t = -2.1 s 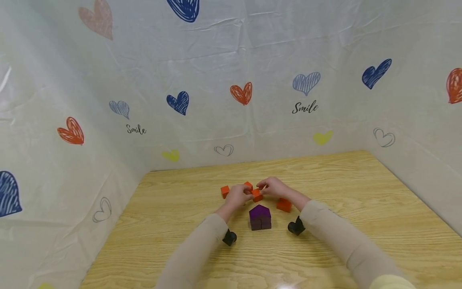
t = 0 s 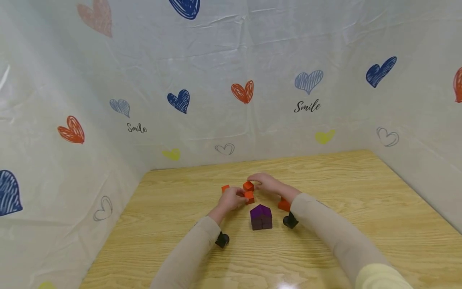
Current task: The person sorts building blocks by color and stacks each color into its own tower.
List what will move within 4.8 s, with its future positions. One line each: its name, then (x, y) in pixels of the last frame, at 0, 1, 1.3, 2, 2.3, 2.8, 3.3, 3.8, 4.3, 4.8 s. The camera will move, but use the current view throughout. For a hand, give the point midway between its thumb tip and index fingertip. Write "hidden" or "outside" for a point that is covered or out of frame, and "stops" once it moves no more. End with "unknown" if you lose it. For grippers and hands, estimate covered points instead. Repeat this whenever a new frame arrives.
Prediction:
orange cube block: (248, 186) (250, 187) (253, 189) (258, 192) stops
left hand: (245, 199) (246, 198) (245, 198) (246, 198) (246, 197) (247, 196) (248, 195) (248, 195) (247, 194) (226, 181)
right hand: (248, 185) (250, 187) (253, 188) (257, 190) (259, 192) (259, 195) stops

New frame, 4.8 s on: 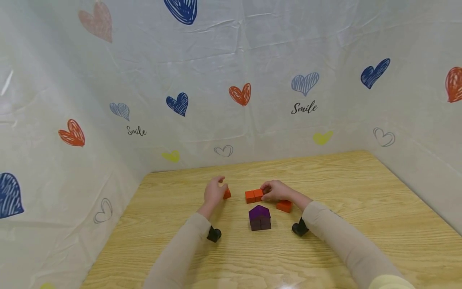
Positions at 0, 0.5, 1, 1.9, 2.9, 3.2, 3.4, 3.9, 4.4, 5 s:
orange cube block: (227, 193) (225, 192) (229, 192) (246, 189) stops
left hand: (224, 183) (223, 194) (226, 195) (245, 191) (245, 195) stops
right hand: (259, 196) (259, 197) (259, 197) (260, 197) (259, 197) (260, 197) (259, 197) (259, 197) (275, 188) (283, 196)

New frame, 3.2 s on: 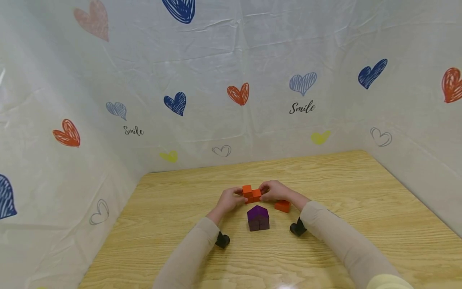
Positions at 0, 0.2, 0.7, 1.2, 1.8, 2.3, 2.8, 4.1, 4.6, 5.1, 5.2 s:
light orange cube block: hidden hidden hidden (283, 196) (282, 196) (281, 193) (280, 193) (264, 186) (258, 188) stops
right hand: (258, 197) (258, 197) (258, 197) (274, 188) (281, 196) (280, 192) (280, 194) (263, 188) (257, 190) stops

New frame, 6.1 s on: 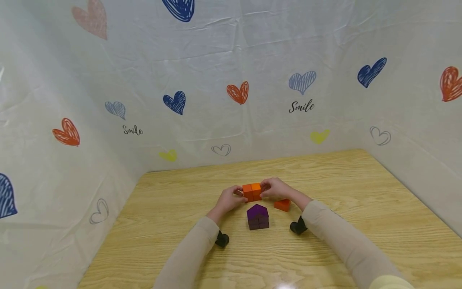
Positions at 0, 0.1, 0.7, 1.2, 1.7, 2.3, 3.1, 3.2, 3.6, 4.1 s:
right hand: (258, 193) (258, 193) (258, 194) (258, 194) (270, 188) (280, 205) (275, 197) (275, 197) (279, 201) (280, 202)

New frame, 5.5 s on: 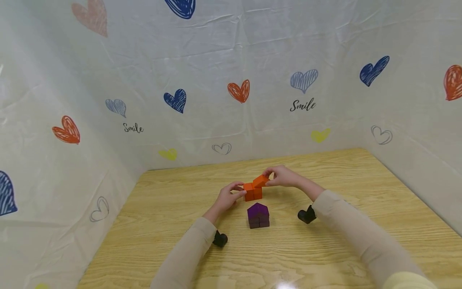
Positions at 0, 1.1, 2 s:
orange triangular block: (261, 181) (252, 184) (252, 183)
right hand: (263, 183) (252, 185) (257, 186)

